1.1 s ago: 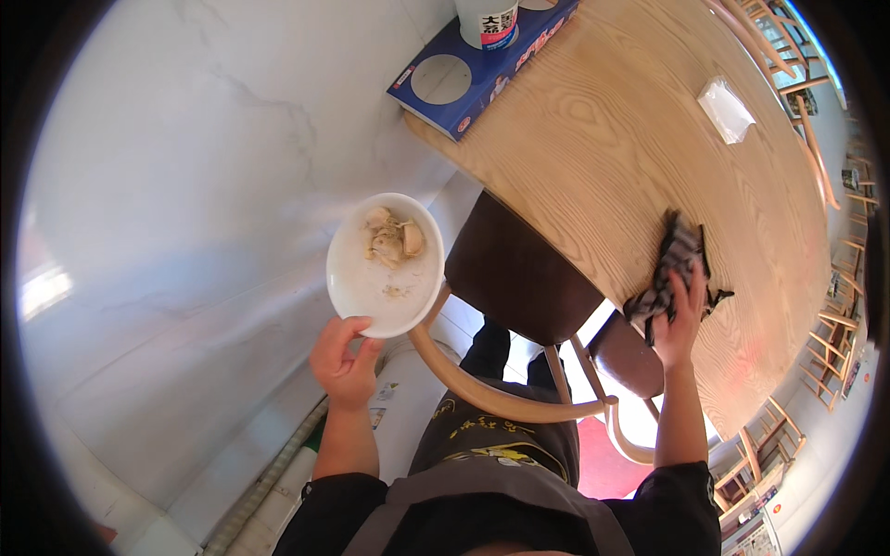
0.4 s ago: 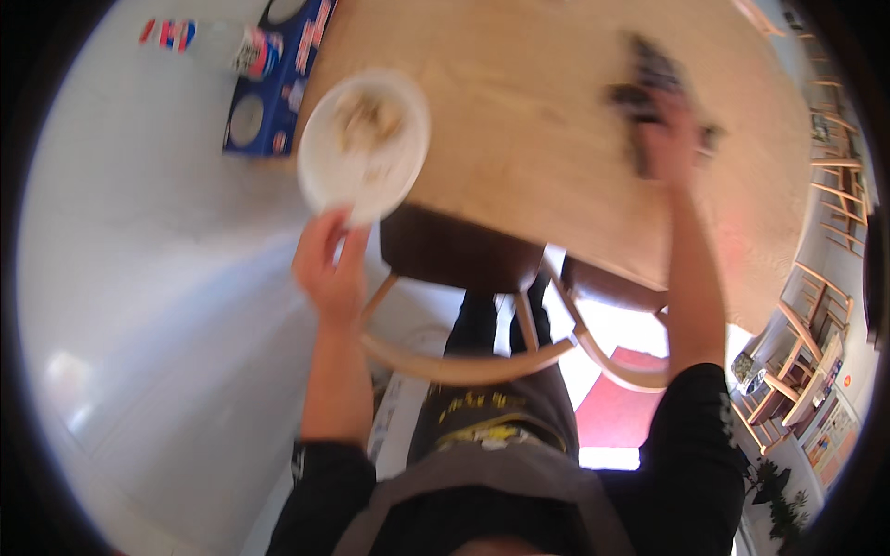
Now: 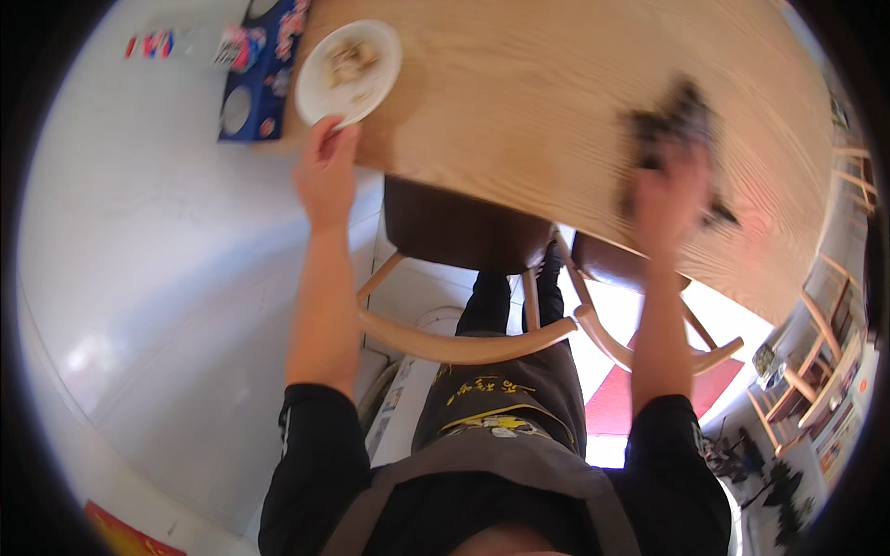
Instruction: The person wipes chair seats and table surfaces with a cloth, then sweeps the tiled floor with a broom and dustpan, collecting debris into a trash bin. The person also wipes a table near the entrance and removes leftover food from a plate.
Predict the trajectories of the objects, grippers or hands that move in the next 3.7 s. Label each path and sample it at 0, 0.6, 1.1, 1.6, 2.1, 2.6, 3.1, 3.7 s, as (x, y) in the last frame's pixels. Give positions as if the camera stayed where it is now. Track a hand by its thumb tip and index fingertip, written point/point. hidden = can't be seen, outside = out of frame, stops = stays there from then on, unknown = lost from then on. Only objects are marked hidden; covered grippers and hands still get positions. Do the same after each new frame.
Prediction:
dark striped cloth: (677, 146) (749, 214) (748, 212) outside outside outside outside (770, 84)
white napkin pack: outside outside outside outside outside outside (342, 2) (348, 5)
left hand: (349, 131)/(337, 120) (463, 82)/(457, 42) outside outside (362, 17)/(358, 9) (351, 5)/(351, 2) stops
right hand: (652, 172)/(664, 144) (733, 247)/(744, 218) (733, 237)/(749, 205) (387, 6)/outside outside outside outside (765, 67)/(782, 101)

